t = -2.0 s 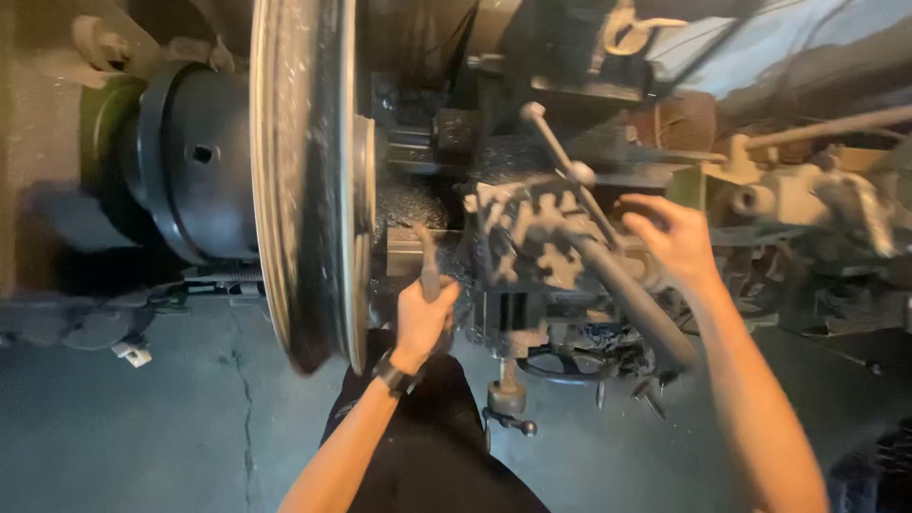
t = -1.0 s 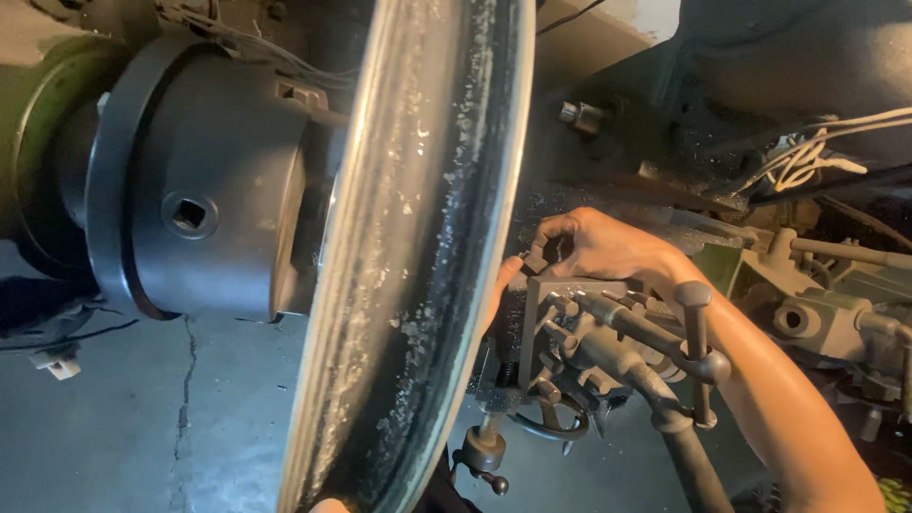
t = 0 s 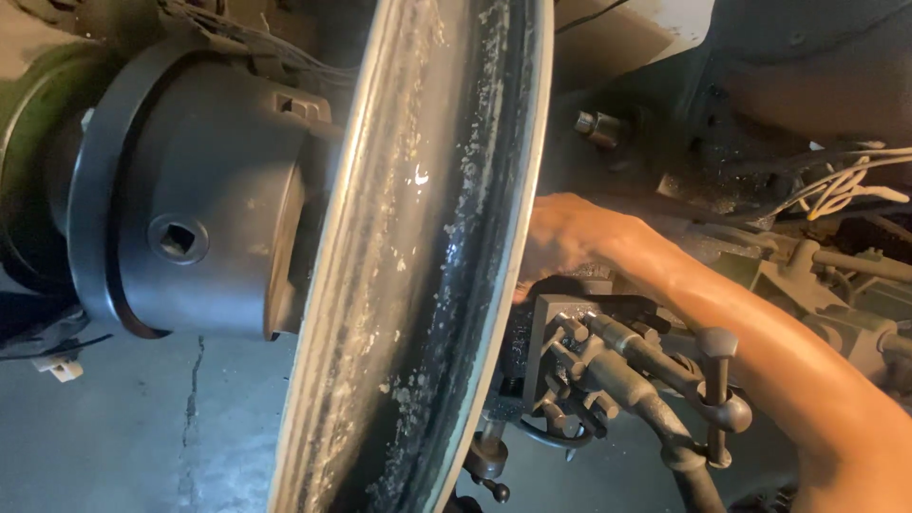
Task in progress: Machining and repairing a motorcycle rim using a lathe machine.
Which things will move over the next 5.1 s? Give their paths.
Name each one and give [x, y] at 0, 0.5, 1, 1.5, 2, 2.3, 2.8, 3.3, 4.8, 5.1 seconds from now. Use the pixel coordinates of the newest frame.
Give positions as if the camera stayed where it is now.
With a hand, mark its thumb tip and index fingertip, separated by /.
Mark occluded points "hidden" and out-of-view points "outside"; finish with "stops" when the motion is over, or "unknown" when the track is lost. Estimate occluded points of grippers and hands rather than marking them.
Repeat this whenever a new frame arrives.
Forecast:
bent lathe cutting tool: hidden hidden [442, 302] [441, 322] [420, 378] [426, 407] [466, 451] [419, 470] [414, 446] [415, 437]
stack of flat metal shims: [574, 237] [578, 237] [580, 237] [615, 258] [680, 331] [624, 342] [510, 473] [481, 485] [473, 465] [466, 461]
left hand: [491, 281]/[457, 267] [480, 309]/[453, 295] [470, 316]/[462, 320] [469, 338]/[460, 340] [446, 386]/[439, 399] [457, 420]/[441, 423] [495, 489]/[501, 444] [459, 487]/[467, 455] [450, 457]/[457, 437] [445, 446]/[452, 430]
right hand: [518, 303]/[507, 269] [509, 304]/[499, 250] [576, 287]/[592, 231] [620, 281]/[629, 256] [669, 345]/[686, 333] [621, 355]/[628, 343] [504, 484]/[505, 456] [521, 496]/[534, 479] [514, 469]/[511, 449] [488, 469]/[489, 452]

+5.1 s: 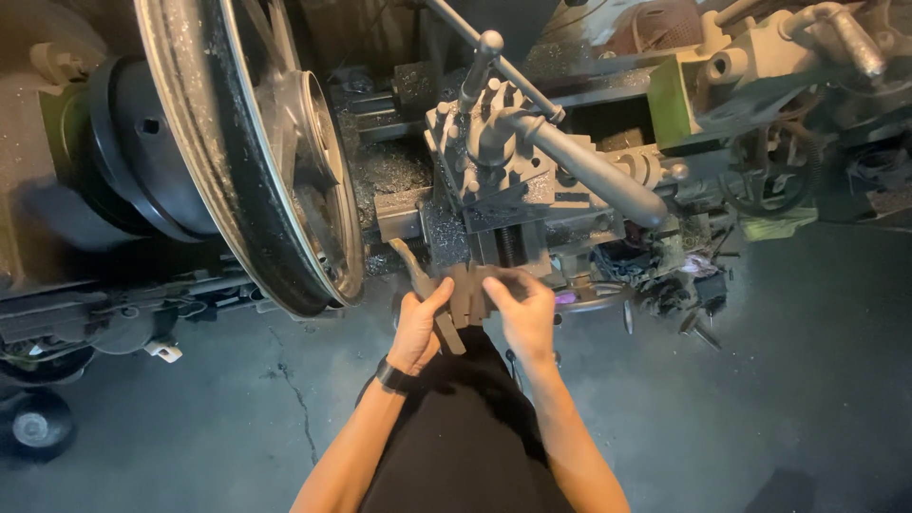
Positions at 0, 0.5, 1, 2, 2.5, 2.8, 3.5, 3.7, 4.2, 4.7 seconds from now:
bent lathe cutting tool: [425, 289] [424, 293] [426, 294] [440, 293] [435, 292] [438, 297] [439, 309] [464, 320] [504, 336] [506, 324]
stack of flat metal shims: [475, 289] [472, 289] [473, 291] [470, 291] [471, 293] [468, 296] [465, 308] [485, 316] [529, 330] [549, 329]
left hand: [447, 281]/[458, 279] [451, 294]/[461, 282] [456, 297]/[466, 283] [465, 295]/[472, 288] [462, 294]/[470, 283] [466, 302]/[473, 298] [464, 320]/[467, 292] [488, 333]/[492, 312] [527, 341]/[525, 326] [539, 327]/[538, 317]
right hand: [490, 281]/[490, 274] [494, 276]/[493, 271] [504, 281]/[505, 269] [481, 285]/[481, 279] [496, 283]/[496, 276] [482, 291]/[487, 271] [483, 305]/[484, 294] [487, 313]/[484, 302] [530, 329]/[531, 316] [550, 321]/[538, 313]

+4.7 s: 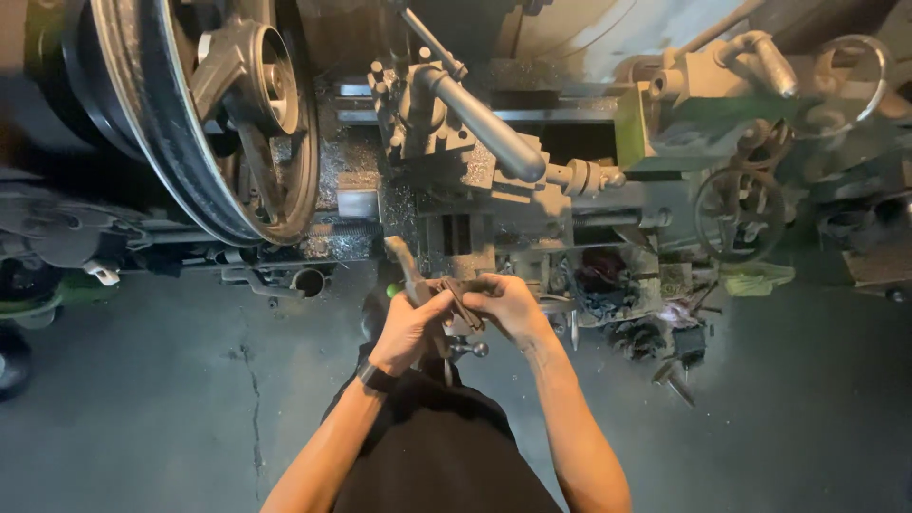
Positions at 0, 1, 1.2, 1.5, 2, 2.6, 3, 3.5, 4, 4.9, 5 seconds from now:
bent lathe cutting tool: [418, 289] [382, 279] [382, 276] [378, 275] [401, 278] [376, 242] [354, 157] [344, 125] [342, 111] [342, 119] [341, 122]
stack of flat metal shims: [463, 304] [429, 290] [430, 291] [432, 292] [462, 293] [514, 282] [465, 90] [384, 105] stops
left hand: [446, 295]/[454, 290] [417, 284]/[407, 256] [417, 286]/[412, 265] [417, 281]/[415, 264] [437, 290]/[440, 272] [409, 252]/[408, 243] [377, 157]/[379, 148] [369, 125]/[362, 109] [365, 107]/[362, 97] [368, 112]/[359, 94] [365, 111]/[359, 105]
right hand: [468, 298]/[460, 291] [423, 305]/[422, 273] [428, 303]/[427, 275] [435, 306]/[430, 275] [457, 310]/[456, 283] [543, 267]/[540, 262] [496, 74]/[500, 71] [390, 95]/[392, 97] [391, 99]/[392, 101] [391, 105]/[403, 100] [384, 88]/[395, 85]

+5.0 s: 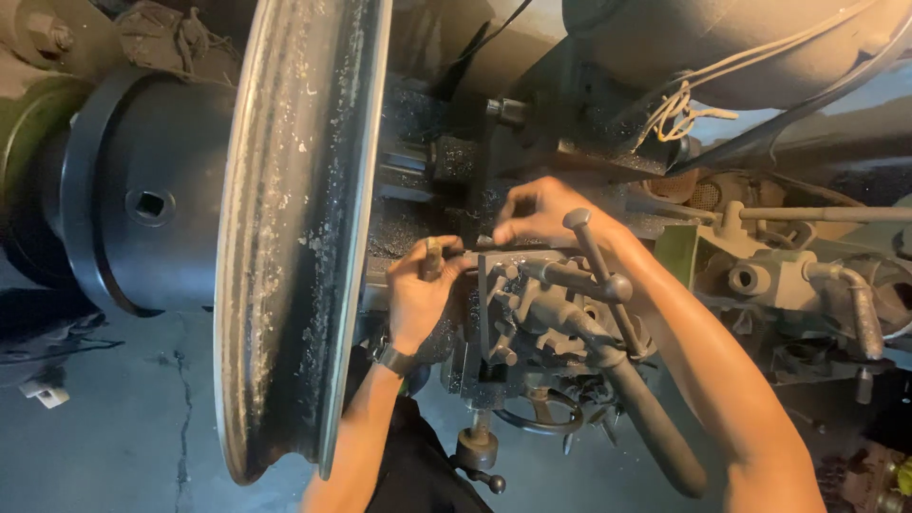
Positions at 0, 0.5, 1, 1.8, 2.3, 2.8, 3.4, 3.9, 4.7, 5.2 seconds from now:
bent lathe cutting tool: [432, 259] [456, 153] [506, 190] [488, 205] [482, 208] [482, 203] [469, 234] [465, 254] [461, 259] [467, 267]
left hand: [469, 262]/[457, 242] [483, 158]/[488, 157] [457, 288]/[459, 261] [467, 284]/[457, 250] [476, 279]/[468, 249] [470, 279]/[469, 245] [475, 248]/[477, 216] [463, 272]/[467, 242] [457, 276]/[471, 244] [462, 284]/[476, 253]
right hand: [498, 240]/[503, 227] [510, 203]/[487, 188] [529, 234]/[546, 214] [515, 248]/[512, 218] [516, 252]/[520, 226] [512, 245]/[519, 221] [524, 226]/[517, 215] [528, 237]/[522, 231] [523, 235]/[521, 236] [529, 246]/[521, 236]

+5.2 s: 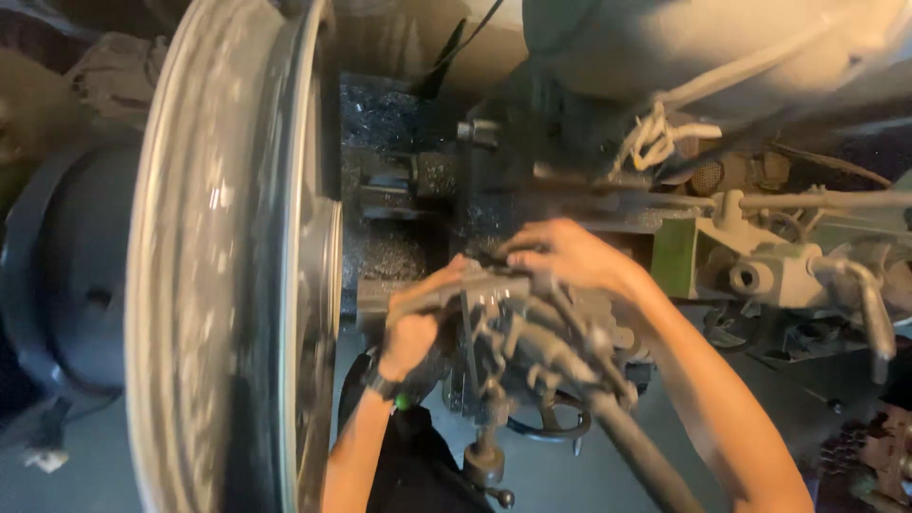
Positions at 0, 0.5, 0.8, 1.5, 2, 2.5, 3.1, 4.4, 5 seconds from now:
bent lathe cutting tool: [453, 288] [456, 296] [451, 294] [463, 302] [429, 280] [425, 277] [422, 266] [425, 260] [386, 251]
T-handle tool post wrench: [590, 341] [590, 341] [590, 341] [590, 341] [590, 341] [613, 374] [514, 354] [479, 274] [521, 340]
left hand: [449, 306]/[461, 274] [466, 307]/[468, 278] [461, 304]/[464, 277] [460, 321]/[469, 291] [447, 293]/[452, 264] [443, 294]/[446, 266] [439, 283]/[440, 265] [443, 282]/[446, 260] [418, 270]/[421, 256]
right hand: [516, 262]/[508, 250] [524, 261]/[498, 259] [526, 266]/[499, 268] [579, 281]/[571, 270] [627, 395]/[626, 327] [616, 314]/[645, 253] [491, 369]/[493, 298] [495, 276]/[539, 162] [429, 384]/[446, 344]

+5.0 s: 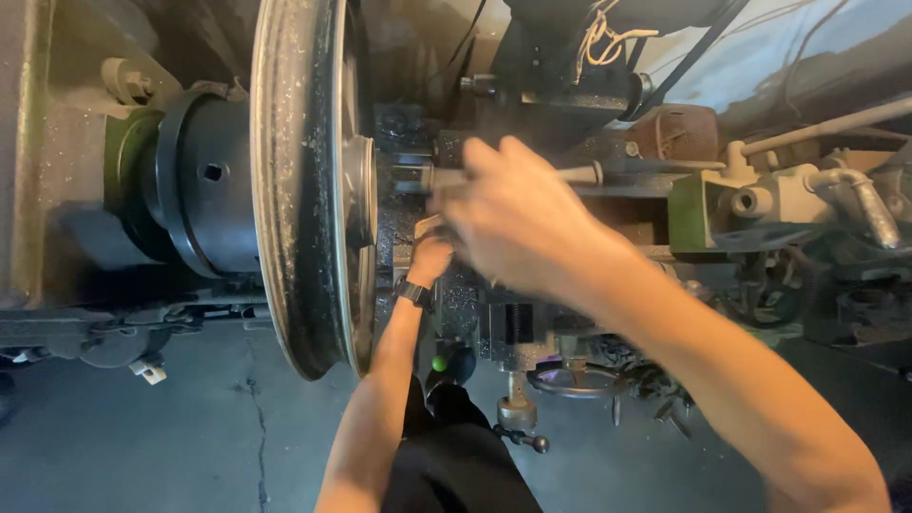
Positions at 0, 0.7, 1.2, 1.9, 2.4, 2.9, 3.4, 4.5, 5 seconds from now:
bent lathe cutting tool: [429, 224] [440, 220] [448, 216] [456, 209] [454, 210] [454, 204] [455, 192] [447, 213] [463, 165]
T-handle tool post wrench: [513, 177] [507, 165] [514, 210] [597, 163] [548, 171] [549, 164] [527, 149] [524, 176] [549, 115]
left hand: [458, 238]/[459, 226] [462, 239]/[462, 209] [465, 232]/[467, 220] [474, 226]/[475, 200] [474, 219]/[475, 196] [468, 214]/[473, 198] [476, 207]/[479, 189] [472, 222]/[470, 200] [474, 193]/[471, 182]
right hand: [455, 242]/[466, 215] [559, 203]/[522, 178] [541, 230]/[532, 200] [613, 174]/[578, 155] [569, 173]/[566, 161] [536, 211]/[543, 153] [504, 167]/[547, 137] [526, 211]/[531, 167] [520, 152]/[573, 145]

